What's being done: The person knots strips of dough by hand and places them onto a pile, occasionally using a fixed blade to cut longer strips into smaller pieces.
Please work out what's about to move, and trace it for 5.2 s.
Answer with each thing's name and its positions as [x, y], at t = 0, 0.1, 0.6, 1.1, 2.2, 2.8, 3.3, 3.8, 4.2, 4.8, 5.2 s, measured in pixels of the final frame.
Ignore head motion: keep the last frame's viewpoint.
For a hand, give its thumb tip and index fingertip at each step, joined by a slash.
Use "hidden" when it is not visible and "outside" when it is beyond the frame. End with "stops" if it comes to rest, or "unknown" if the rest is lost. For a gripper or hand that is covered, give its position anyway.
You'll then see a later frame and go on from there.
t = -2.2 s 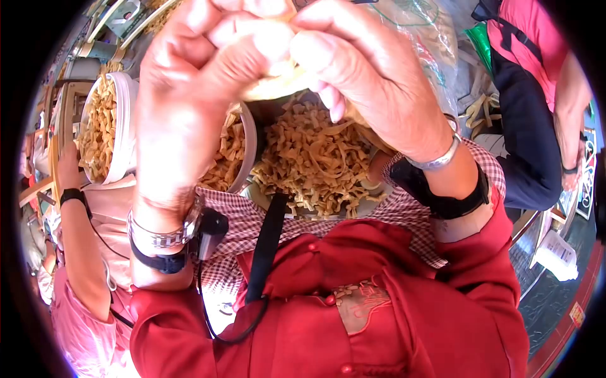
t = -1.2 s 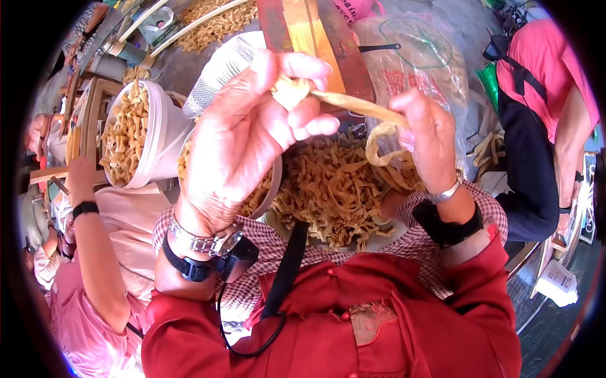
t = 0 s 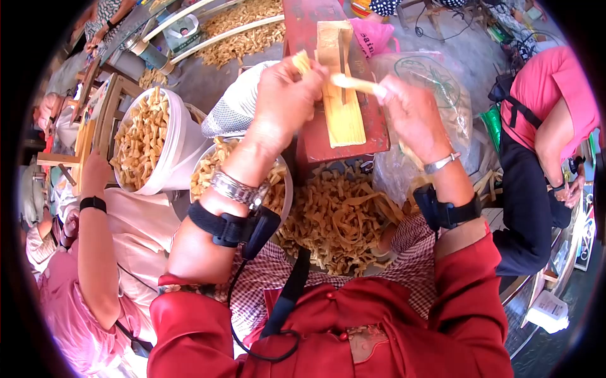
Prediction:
long yellow dough strip: [352, 84] [369, 93] [382, 203] [367, 197] [370, 186] [355, 178] [345, 160] [354, 137] [352, 83] [380, 210] [398, 201]
left hand: [327, 68]/[326, 75] [314, 76]/[315, 88] [370, 187]/[359, 205] [363, 190]/[369, 194] [385, 197]/[390, 147] [339, 134]/[378, 155] [334, 135]/[340, 152] [320, 108]/[318, 113] [330, 67]/[325, 75] [366, 200]/[345, 223] [381, 205]/[381, 202]
right hand: [382, 91]/[385, 96] [386, 101]/[389, 108] [314, 259]/[327, 249] [395, 162]/[375, 164] [389, 170]/[366, 173] [395, 176]/[396, 159] [377, 173]/[372, 166] [389, 152]/[389, 158] [381, 87]/[387, 88] [311, 266]/[319, 260] [337, 269]/[347, 259]

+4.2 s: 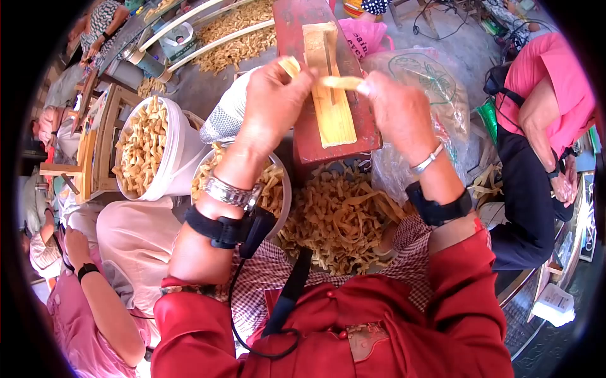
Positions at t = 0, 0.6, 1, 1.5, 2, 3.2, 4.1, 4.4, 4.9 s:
long yellow dough strip: [339, 83] [372, 207] [388, 196] [365, 191] [364, 199] [358, 187] [333, 160] [349, 156] [332, 87]
left hand: [316, 69]/[312, 77] [358, 197]/[339, 221] [371, 201]/[373, 199] [364, 180]/[358, 173] [369, 179]/[364, 163] [354, 148]/[390, 161] [359, 162]/[353, 152] [324, 131]/[322, 131] [314, 76]/[312, 82]
right hand: [369, 85]/[375, 85] [304, 264]/[311, 257] [327, 266]/[336, 256] [379, 163]/[375, 172] [382, 183]/[370, 178] [396, 171]/[382, 152] [353, 187]/[354, 171] [377, 175]/[380, 178] [363, 92]/[370, 94]

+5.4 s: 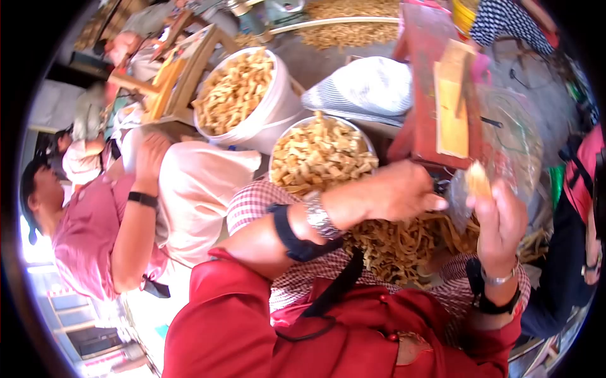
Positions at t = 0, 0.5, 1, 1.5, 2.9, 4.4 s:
long yellow dough strip: [478, 181] [395, 271] [478, 182] [453, 190] [457, 179] [488, 211]
left hand: [437, 210]/[416, 206] [465, 214]/[449, 231] [451, 190]/[449, 184] [468, 183]/[468, 175] [467, 156]/[459, 167] [471, 202]/[450, 230]
right hand: [477, 197]/[479, 203] [372, 296]/[391, 286] [491, 173]/[476, 165] [475, 190]/[463, 176] [465, 195]/[469, 193] [434, 245]/[445, 241]

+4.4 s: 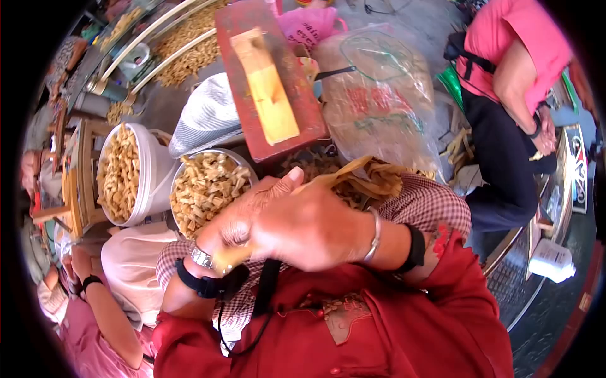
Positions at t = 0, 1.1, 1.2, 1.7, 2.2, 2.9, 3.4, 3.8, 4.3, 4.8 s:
long yellow dough strip: [322, 181] [266, 179] [266, 178] [280, 174] [283, 160] [276, 149] [264, 131] [265, 75] [239, 175] [287, 183]
left hand: [303, 181]/[306, 211] [276, 168]/[267, 158] [256, 160]/[262, 141] [286, 157]/[298, 125] [216, 128]/[270, 144] [233, 118]/[267, 132] [225, 120]/[229, 118] [237, 72]/[244, 78] [277, 184]/[271, 188] [307, 177]/[309, 188]
right hand: [257, 251]/[269, 242] [276, 176]/[282, 162] [281, 171]/[278, 156] [292, 150]/[291, 135] [324, 149]/[331, 144] [303, 156]/[311, 158] [304, 135]/[315, 139] [298, 70]/[307, 69] [262, 178]/[276, 174] [261, 247]/[269, 239]

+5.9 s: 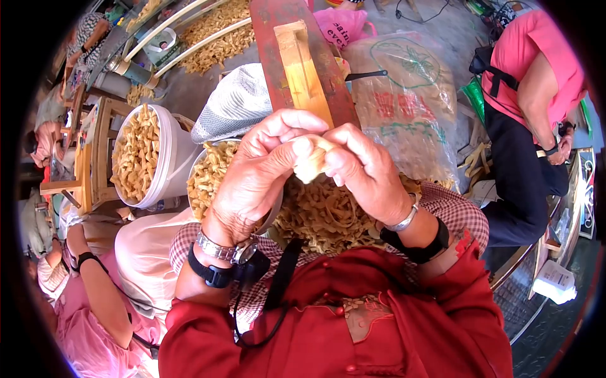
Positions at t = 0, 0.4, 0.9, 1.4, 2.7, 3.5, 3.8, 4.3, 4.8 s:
long yellow dough strip: [312, 159] [322, 161] [327, 146] [315, 142] [333, 166] [330, 144] [325, 138] [334, 142] [327, 165]
left hand: [311, 143]/[320, 122] [343, 159]/[346, 119] [258, 106]/[305, 115] [284, 114]/[294, 122] [337, 148]/[341, 176] [320, 142]/[325, 131] [329, 137]/[324, 131] [344, 149]/[344, 114] [317, 118]/[358, 141]
right hand: [330, 152]/[326, 149] [339, 143]/[325, 143] [366, 137]/[364, 148] [339, 152]/[342, 158] [283, 243]/[293, 229] [340, 130]/[337, 148] [336, 137]/[338, 140] [352, 132]/[344, 136] [369, 138]/[348, 131]

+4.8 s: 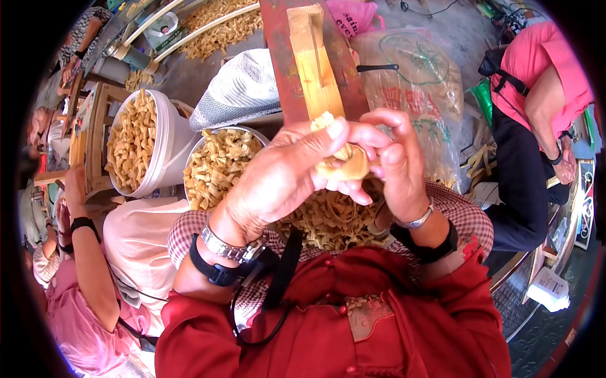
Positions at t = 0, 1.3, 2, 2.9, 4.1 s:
long yellow dough strip: [343, 163] [335, 128] [399, 164] [335, 310] [312, 288]
left hand: [338, 111]/[377, 139] [303, 109]/[299, 104] [362, 217]/[363, 227] [326, 323]/[358, 325] [312, 250]/[316, 236]
right hand: [391, 136]/[365, 127] [370, 148]/[380, 143] [345, 229]/[357, 223] [339, 294]/[318, 271] [319, 284]/[315, 285]

